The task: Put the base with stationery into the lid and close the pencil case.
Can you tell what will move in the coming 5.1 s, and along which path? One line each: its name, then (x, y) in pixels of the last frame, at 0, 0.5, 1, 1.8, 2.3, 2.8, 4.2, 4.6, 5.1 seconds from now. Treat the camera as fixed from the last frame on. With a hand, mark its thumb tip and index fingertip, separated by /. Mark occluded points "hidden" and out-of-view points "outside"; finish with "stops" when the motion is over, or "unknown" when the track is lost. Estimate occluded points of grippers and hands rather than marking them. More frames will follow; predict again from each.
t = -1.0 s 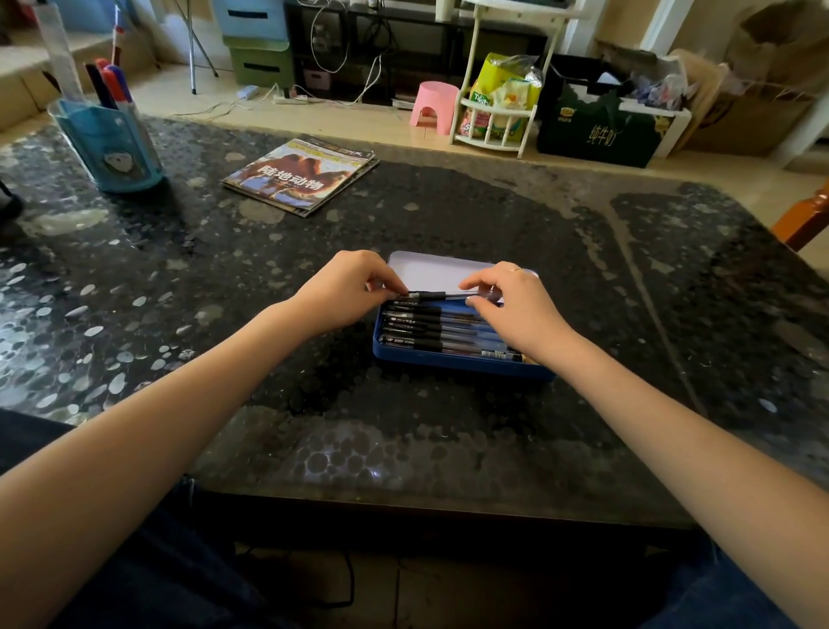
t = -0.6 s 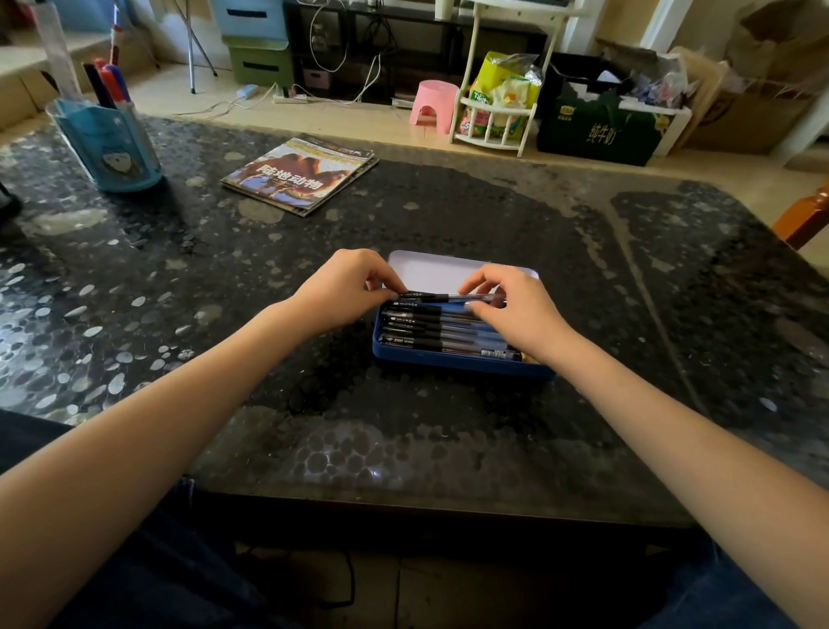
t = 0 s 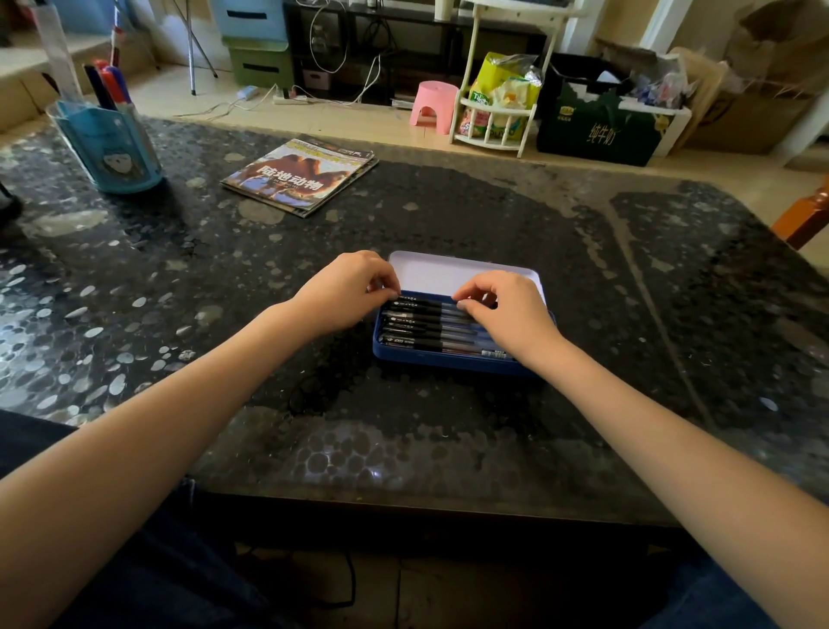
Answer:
left hand: (394, 290)/(400, 291) (392, 282)/(388, 282) (413, 318)/(420, 275) (406, 327)/(416, 276) (409, 332)/(416, 279) (404, 339)/(410, 280) (387, 265)/(399, 279) (382, 246)/(404, 271) (421, 303)/(419, 272)
right hand: (459, 298)/(452, 298) (458, 294)/(451, 298) (437, 326)/(445, 287) (436, 324)/(444, 285) (436, 328)/(444, 287) (436, 328)/(444, 287) (531, 275)/(541, 258) (572, 288)/(530, 283) (504, 300)/(501, 292)

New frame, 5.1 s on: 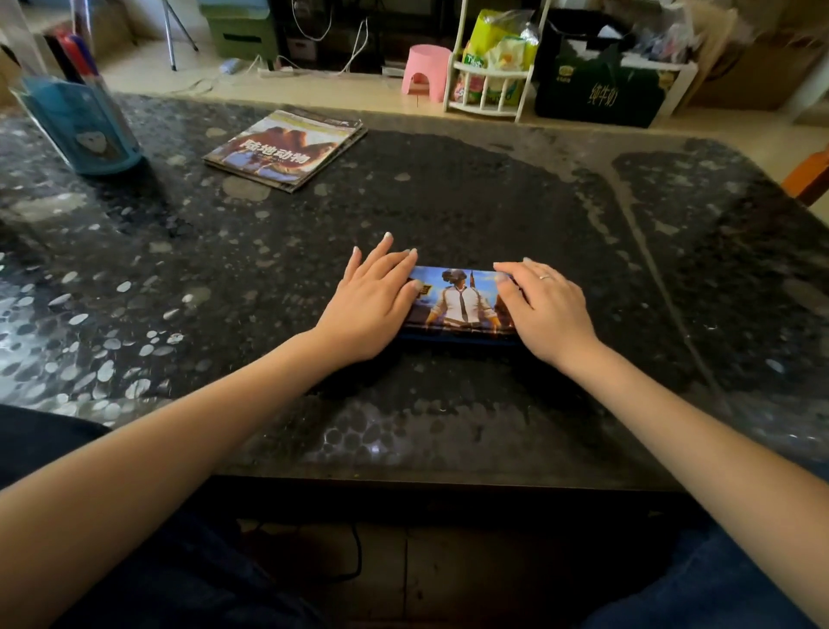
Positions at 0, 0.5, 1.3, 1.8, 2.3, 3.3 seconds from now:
blue tin pencil case with illustrated lid: (459, 303) (458, 305) (459, 305) (441, 295) (231, 210) (117, 168)
left hand: (414, 277)/(412, 245) (438, 299)/(445, 253) (472, 332)/(450, 253) (430, 338)/(442, 239) (227, 258)/(208, 163) (108, 195)/(87, 150)
right hand: (501, 271)/(498, 263) (477, 293)/(487, 261) (446, 348)/(462, 251) (436, 336)/(442, 241) (302, 213)/(253, 157) (134, 165)/(145, 139)

